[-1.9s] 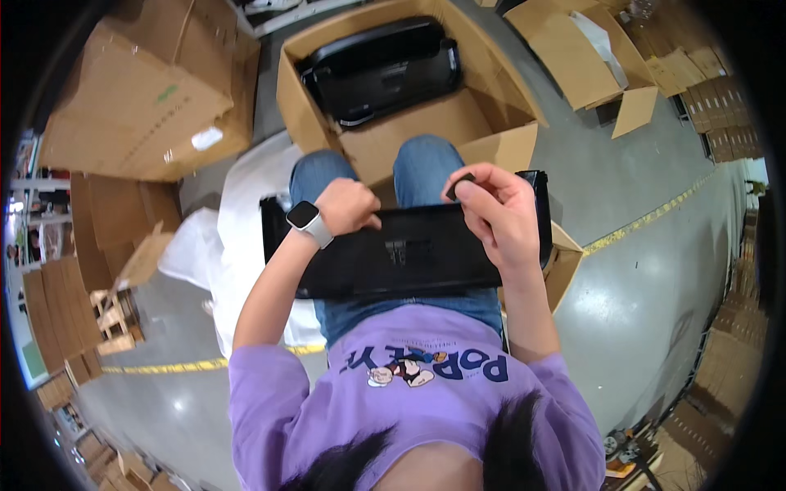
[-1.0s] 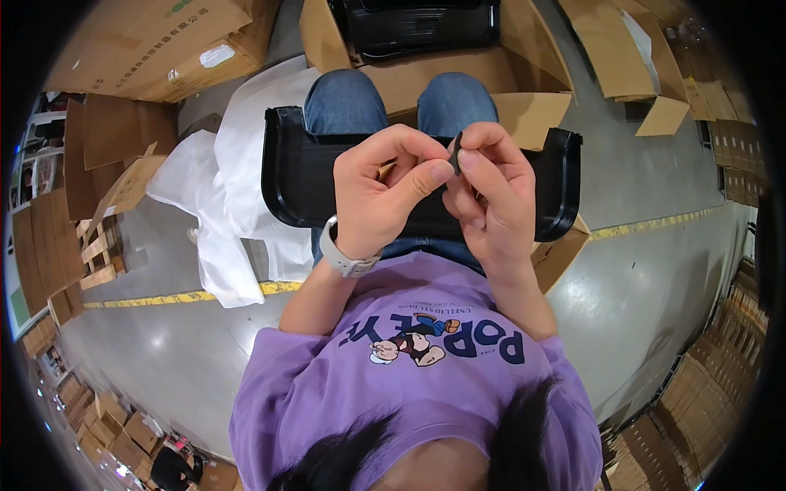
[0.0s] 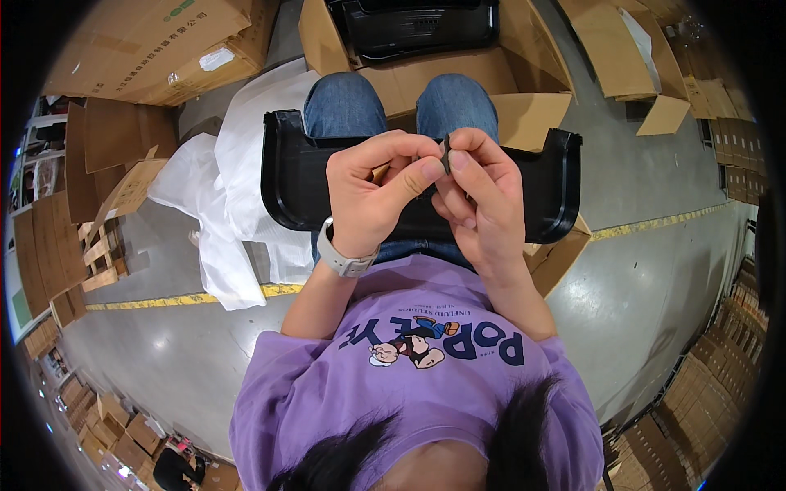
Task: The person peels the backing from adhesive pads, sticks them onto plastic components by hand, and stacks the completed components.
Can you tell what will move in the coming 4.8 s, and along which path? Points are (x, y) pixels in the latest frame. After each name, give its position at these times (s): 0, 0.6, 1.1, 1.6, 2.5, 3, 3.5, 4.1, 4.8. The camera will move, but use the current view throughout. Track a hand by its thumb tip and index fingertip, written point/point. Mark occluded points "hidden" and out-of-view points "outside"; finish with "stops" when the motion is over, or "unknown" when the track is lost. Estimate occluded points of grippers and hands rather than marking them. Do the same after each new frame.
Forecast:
black plastic panel: (420, 209) (420, 209) (420, 209) (420, 209) (420, 209) (420, 209) (420, 209) (420, 209) (418, 187)
small dark adhesive pad: (446, 153) (454, 148) (443, 151) (437, 153) (395, 147) (414, 158) (453, 154) (440, 179) (459, 197)
tan backing paper scraps: hidden (388, 177) (383, 175) (378, 173) (357, 160) (394, 163) (406, 191) hidden hidden
left hand: (438, 163)/(436, 152) (440, 164)/(441, 152) (432, 161)/(431, 151) (427, 160)/(427, 149) (389, 148)/(387, 153) (381, 157)/(377, 166) (415, 145)/(407, 178) (428, 170)/(436, 180) (365, 143)/(379, 173)
right hand: (462, 158)/(451, 141) (468, 150)/(463, 134) (452, 155)/(451, 140) (452, 152)/(442, 140) (412, 160)/(412, 151) (426, 163)/(426, 159) (464, 168)/(472, 161) (455, 177)/(460, 169) (468, 192)/(470, 192)

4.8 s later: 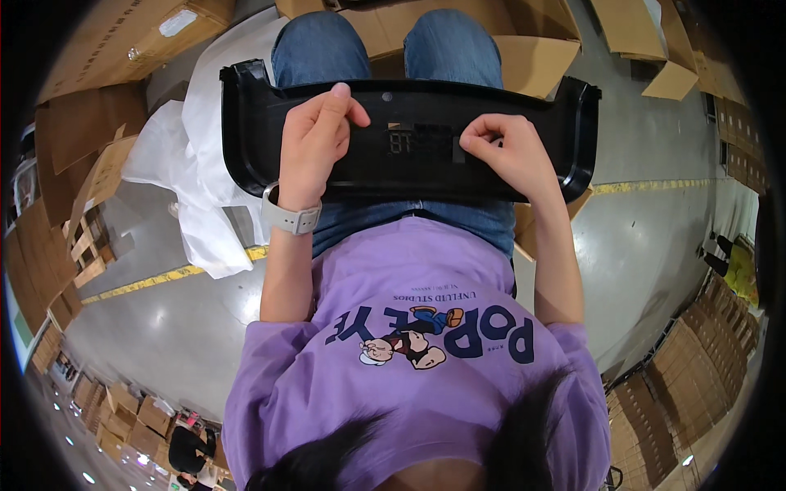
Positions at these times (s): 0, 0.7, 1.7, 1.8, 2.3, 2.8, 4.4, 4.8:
black plastic panel: (411, 141) (414, 141) (412, 133) (414, 131) (417, 136) outside hidden hidden
left hand: (342, 87)/(361, 123) (383, 100)/(381, 113) (385, 98)/(382, 122) (398, 114)/(375, 141) (381, 197)/(365, 182) (141, 102)/(107, 136) unknown
right hand: (469, 142)/(471, 143) (466, 135)/(467, 138) (458, 136)/(488, 128) (467, 155)/(490, 130) (494, 170)/(499, 156) (617, 103)/(628, 90) (491, 66)/(493, 54) (504, 52)/(507, 41)

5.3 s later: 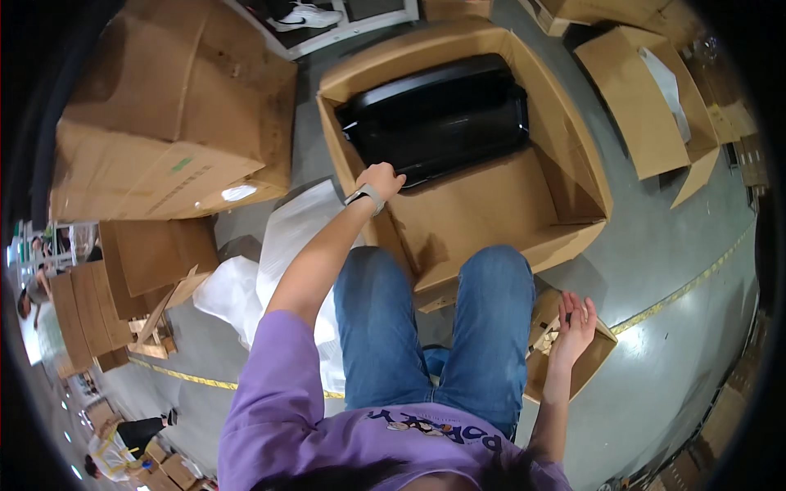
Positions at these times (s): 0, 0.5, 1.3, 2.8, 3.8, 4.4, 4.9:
black plastic panel: (442, 137) (442, 138) (433, 400) (448, 472) stops
small dark adhesive pad: hidden hidden hidden (475, 449) (474, 445) (472, 444) (464, 429)
left hand: (403, 173)/(394, 178) (415, 132)/(412, 135) (413, 329)/(399, 318) (466, 447)/(464, 442) (469, 443)/(467, 435) (467, 440)/(467, 435) (453, 435)/(452, 433)
right hand: (579, 309)/(585, 295) (556, 351)/(570, 346) (591, 438)/(591, 424) (493, 445)/(501, 422) (487, 441)/(484, 420) (482, 440)/(483, 423) (478, 425)/(482, 421)

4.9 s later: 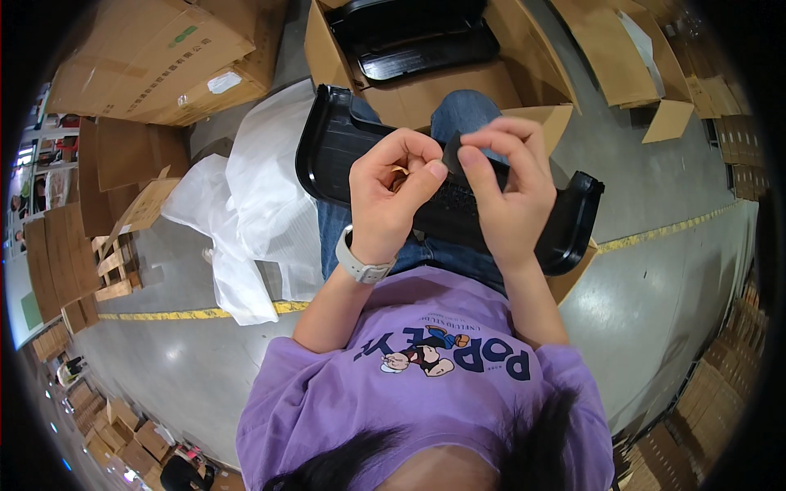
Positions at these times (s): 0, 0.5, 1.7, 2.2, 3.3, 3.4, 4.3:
black plastic panel: (448, 203) (448, 203) (448, 203) (449, 194) (449, 184) (447, 180) (309, 46)
small dark adhesive pad: (453, 155) (453, 158) (453, 191) (481, 211) (477, 198) hidden hidden
tan backing paper scraps: (399, 172) (421, 157) (414, 189) hidden hidden hidden hidden
left hand: (441, 167)/(439, 165) (412, 160)/(413, 158) (448, 190)/(443, 190) (384, 169)/(370, 188) (382, 160)/(381, 175) (373, 157)/(380, 169) (278, 144)/(251, 136)
right hand: (470, 151)/(473, 138) (470, 161)/(465, 159) (464, 191)/(470, 184) (492, 205)/(495, 208) (482, 204)/(506, 198) (484, 222)/(506, 203) (582, 164)/(605, 125)

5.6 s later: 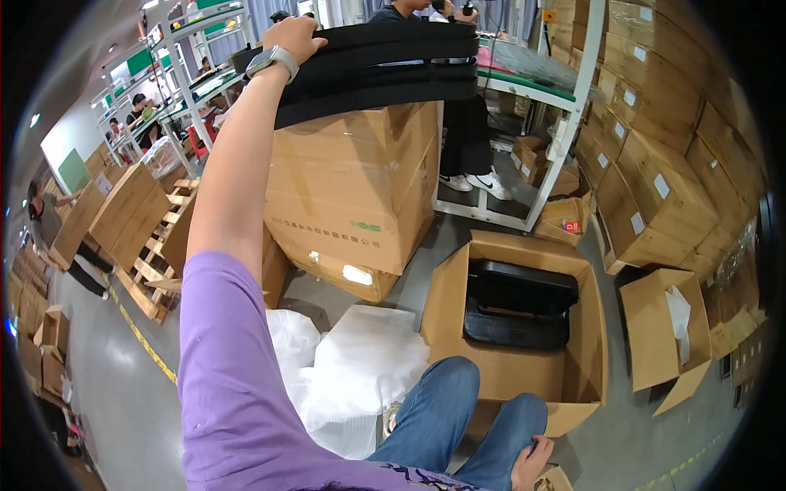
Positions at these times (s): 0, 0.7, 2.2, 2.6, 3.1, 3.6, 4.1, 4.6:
black plastic panel: (516, 330) (516, 330) (574, 422) (498, 469) (484, 462) stops
left hand: (326, 35)/(313, 30) (508, 313)/(490, 313) (505, 447)/(505, 443) outside/(456, 487) outside (490, 490)/(486, 488) outside outside
right hand: (531, 448)/(538, 438) (535, 470)/(539, 465) outside outside outside/(514, 490) (491, 489)/(495, 478) outside/(485, 476) outside/(498, 480)

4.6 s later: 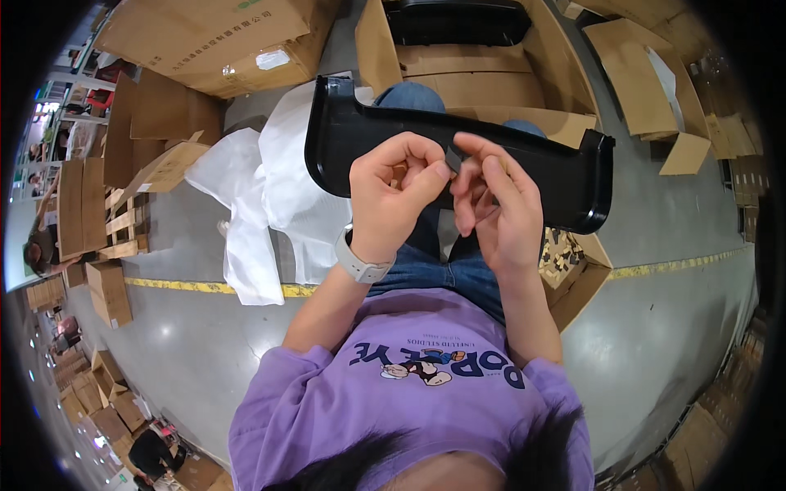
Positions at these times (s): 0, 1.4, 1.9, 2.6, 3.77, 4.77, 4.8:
small dark adhesive pad: (453, 158) (499, 170) (499, 170) (500, 174) (503, 172) hidden hidden
left hand: (443, 165)/(441, 165) (381, 143)/(379, 153) (387, 145)/(386, 154) (385, 145)/(380, 156) (424, 199)/(405, 182) unknown
right hand: (491, 158)/(459, 140) (508, 181)/(511, 175) (507, 181)/(511, 174) (504, 190)/(507, 187) (641, 185)/(632, 180) (487, 116)/(487, 114) (488, 116)/(488, 116)

